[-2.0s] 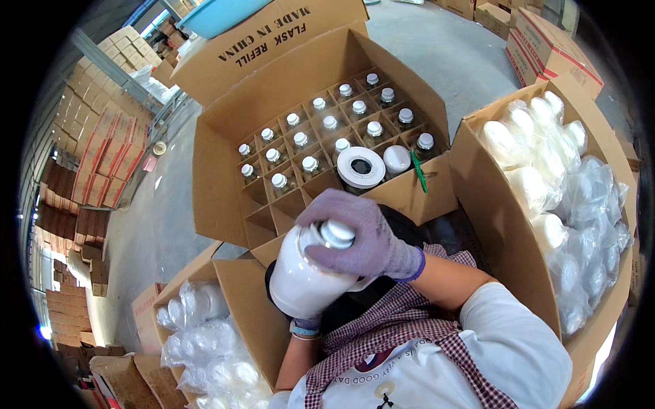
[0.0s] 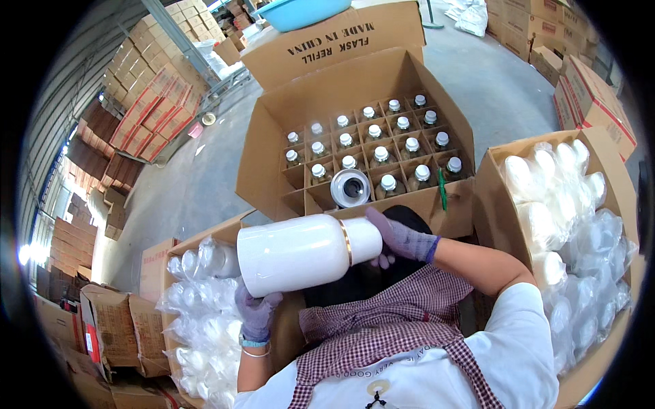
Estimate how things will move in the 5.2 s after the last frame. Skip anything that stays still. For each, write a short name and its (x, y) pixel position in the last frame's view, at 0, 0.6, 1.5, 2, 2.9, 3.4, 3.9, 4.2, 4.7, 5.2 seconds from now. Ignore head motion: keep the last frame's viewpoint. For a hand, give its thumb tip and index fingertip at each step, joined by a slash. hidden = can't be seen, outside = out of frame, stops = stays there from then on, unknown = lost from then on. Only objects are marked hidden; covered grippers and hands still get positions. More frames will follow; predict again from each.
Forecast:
white flask jug with handle: (297, 254) (356, 262) (361, 277) (361, 277) (361, 277) (364, 267) (355, 260) (359, 265) (353, 256) (356, 264)
white cup lid: (363, 239) hidden hidden hidden hidden hidden (369, 309) (373, 314) (367, 309) (370, 309)
white base with black screw plug: (351, 188) (339, 194) (319, 204) (330, 221) (306, 221) (357, 233) (345, 226) (353, 231) (352, 222) (353, 234)
left hand: (277, 294)/(266, 278) (347, 282)/(341, 269) (323, 240)/(323, 210) (348, 257)/(333, 226) (328, 266)/(308, 221) (345, 256)/(346, 237) (327, 228)/(341, 226) (337, 235)/(347, 236) (337, 221)/(345, 223) (341, 244)/(348, 237)
right hand: (362, 213)/(360, 244) (356, 204)/(353, 200) (343, 223)/(331, 187) (327, 242)/(323, 208) (329, 231)/(327, 217) (373, 232)/(363, 219) (365, 222)/(357, 221) (371, 219)/(360, 228) (370, 215)/(359, 218) (370, 227)/(361, 231)

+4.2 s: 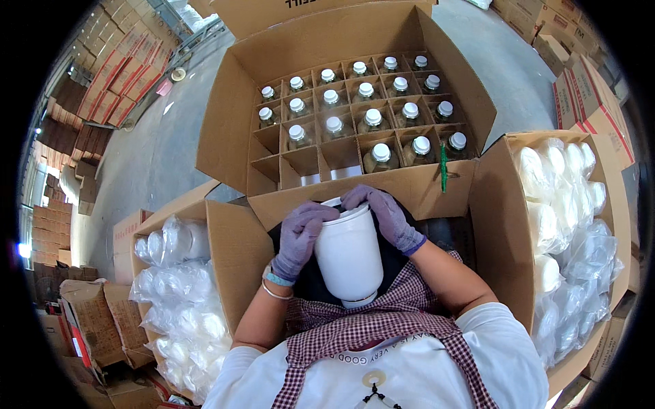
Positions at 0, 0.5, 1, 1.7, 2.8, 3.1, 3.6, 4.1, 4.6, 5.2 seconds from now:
white flask jug with handle: (348, 255) (344, 249) (346, 256) (342, 251) (321, 288) (353, 309) (337, 257) (359, 283) (385, 275) (368, 287)
white base with black screw plug: (340, 209) (340, 199) (339, 212) (327, 208) (319, 283) (357, 305) (328, 215) (373, 273) (414, 251) (392, 281)
green-handled tool: (444, 167) (444, 167) (444, 167) (444, 167) (444, 167) (444, 167) (448, 150) (377, 256) (420, 229) (424, 278)
left hand: (323, 219)/(333, 216) (325, 204)/(333, 204) (328, 231)/(336, 221) (321, 231)/(322, 206) (353, 231)/(349, 211) (326, 250)/(337, 240) (314, 276)/(315, 249) (339, 270)/(354, 254) (367, 289)/(363, 254) (340, 289)/(364, 248)
right hand: (363, 198)/(349, 206) (365, 197)/(349, 196) (363, 209)/(351, 211) (346, 222)/(340, 195) (352, 324)/(321, 307) (380, 341)/(319, 307) (440, 156)/(454, 150) (396, 316)/(386, 314) (410, 249)/(420, 239) (418, 302)/(404, 303)

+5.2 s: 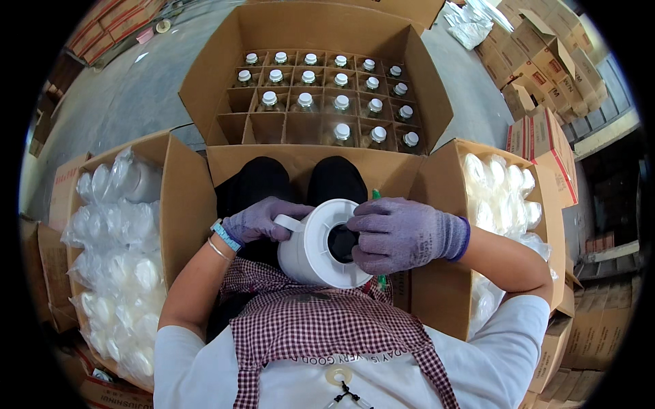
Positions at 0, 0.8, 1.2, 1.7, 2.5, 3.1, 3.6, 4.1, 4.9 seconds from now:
white flask jug with handle: (317, 247) (300, 199) (302, 224) (302, 224) (302, 224) (302, 224) (302, 224) (302, 224) (297, 226)
white cup lid: hidden (271, 144) (297, 169) (297, 169) (297, 169) (297, 169) (297, 169) (297, 169) (303, 172)
green-handled tool: (378, 235) (402, 138) (405, 138) (402, 143) (395, 154) stops
clear plastic bag: (135, 177) (135, 177) (135, 177) (119, 159) (257, 113) (248, 149) (254, 128) (281, 169) (294, 210)
left hand: (293, 241)/(315, 212) (316, 231)/(320, 225) (230, 192)/(220, 175) (103, 150)/(101, 154) (266, 199)/(233, 134) (254, 191)/(239, 169) (235, 127)/(243, 121) (273, 240)/(264, 238) (275, 222)/(261, 216)
right hand: (373, 256)/(362, 253) (397, 143)/(404, 136) (401, 144)/(399, 140) (394, 137)/(404, 123) (301, 95)/(297, 98) (301, 184)/(297, 139) (284, 122)/(303, 92) (336, 234)/(339, 229) (319, 298)/(308, 290)

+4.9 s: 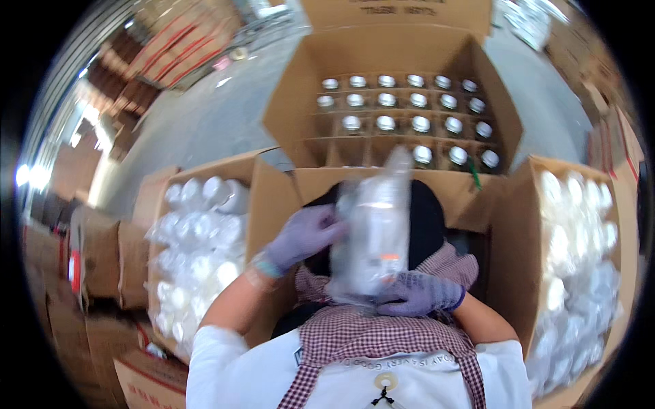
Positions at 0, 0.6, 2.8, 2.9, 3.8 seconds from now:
white flask jug with handle: (372, 245) (238, 218) hidden hidden hidden
clear plastic bag: (372, 230) (217, 202) hidden hidden hidden
white flask jug with handle: (231, 196) hidden (331, 228) (332, 224) (328, 202)
white cup lid: (215, 190) hidden (426, 139) (424, 139) (423, 151)
left hand: (352, 240)/(341, 234) (196, 232)/(193, 214) (277, 235)/(300, 232) (278, 234)/(300, 232) (270, 215)/(278, 204)
right hand: (385, 314)/(377, 306) (386, 288)/(384, 282) (425, 149)/(435, 120) (421, 151)/(429, 126) (390, 233)/(396, 184)

